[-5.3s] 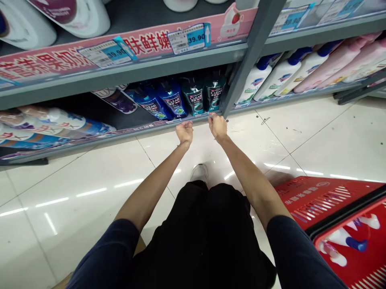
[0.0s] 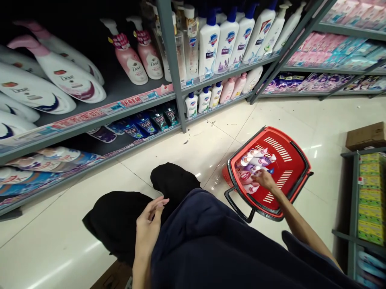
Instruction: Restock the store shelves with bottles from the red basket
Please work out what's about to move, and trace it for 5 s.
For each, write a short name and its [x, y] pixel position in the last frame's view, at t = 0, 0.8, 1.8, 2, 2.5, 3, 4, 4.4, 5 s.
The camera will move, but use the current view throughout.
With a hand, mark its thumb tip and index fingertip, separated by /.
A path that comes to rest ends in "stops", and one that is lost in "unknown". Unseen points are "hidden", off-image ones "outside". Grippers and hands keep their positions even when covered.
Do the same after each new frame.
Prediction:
pink Dove foam pump bottle: [249, 177] [142, 154] hidden outside [135, 139] [147, 113] [125, 75] [118, 78] [129, 63]
left hand: [163, 201]/[163, 198] [150, 181]/[137, 156] unknown
right hand: [250, 175]/[255, 173] [114, 143]/[121, 121] unknown

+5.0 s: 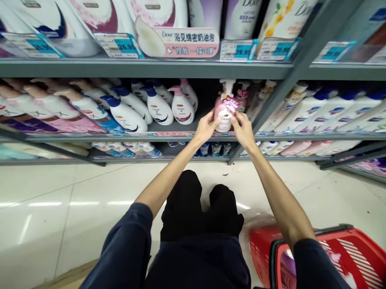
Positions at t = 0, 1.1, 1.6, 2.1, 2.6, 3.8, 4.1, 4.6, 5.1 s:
pink Dove foam pump bottle: [225, 112] [239, 117] [241, 117] stops
left hand: [226, 121]/[221, 108] [238, 127]/[237, 118] [239, 127]/[238, 118] [238, 127]/[236, 118] [239, 127]/[236, 118] [215, 135]/[214, 134] stops
right hand: [232, 116]/[230, 110] [237, 128]/[248, 116] [240, 132]/[249, 119] [240, 134]/[248, 121] [238, 134]/[246, 123] [231, 134]/[231, 131] [231, 132]/[230, 132] [230, 135]/[229, 132] [231, 135]/[230, 133]

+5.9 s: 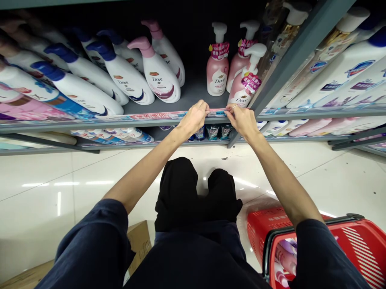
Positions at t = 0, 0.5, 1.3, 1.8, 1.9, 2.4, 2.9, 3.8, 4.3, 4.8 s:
pink Dove foam pump bottle: hidden hidden hidden hidden hidden [286, 265] [300, 280] hidden hidden [201, 135]
left hand: [208, 111]/[209, 113] [209, 110]/[209, 114] [209, 111]/[209, 113] [210, 189]/[212, 188] [211, 192]/[213, 191] [205, 210]/[206, 208] [207, 210]/[209, 207] unknown
right hand: [227, 112]/[226, 108] [227, 109]/[227, 107] [229, 112]/[226, 109] outside/[354, 286] outside [291, 279]/[298, 274] outside unknown

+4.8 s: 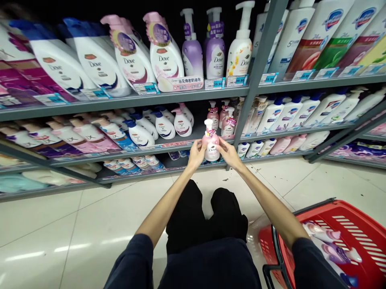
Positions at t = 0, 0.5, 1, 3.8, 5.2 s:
pink Dove foam pump bottle: [210, 144] [212, 121] [214, 124] stops
left hand: [208, 140]/[205, 141] [211, 121]/[207, 119] [214, 125]/[211, 124] [190, 176]/[193, 176] [211, 139]/[211, 140]
right hand: [215, 146]/[214, 136] [213, 121]/[217, 117] [217, 127]/[219, 126] [221, 137]/[220, 139] [222, 138]/[223, 137]

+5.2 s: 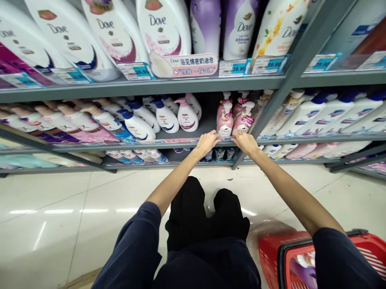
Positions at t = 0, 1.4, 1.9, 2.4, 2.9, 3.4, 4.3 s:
white Dove bottle with pink pump: hidden hidden outside outside [257, 215] [188, 175] [184, 120]
left hand: [220, 139]/[219, 140] [202, 203]/[200, 201] [252, 240]/[251, 234] outside [249, 260]/[238, 189] [160, 203]/[186, 163] [180, 126]/[180, 117]

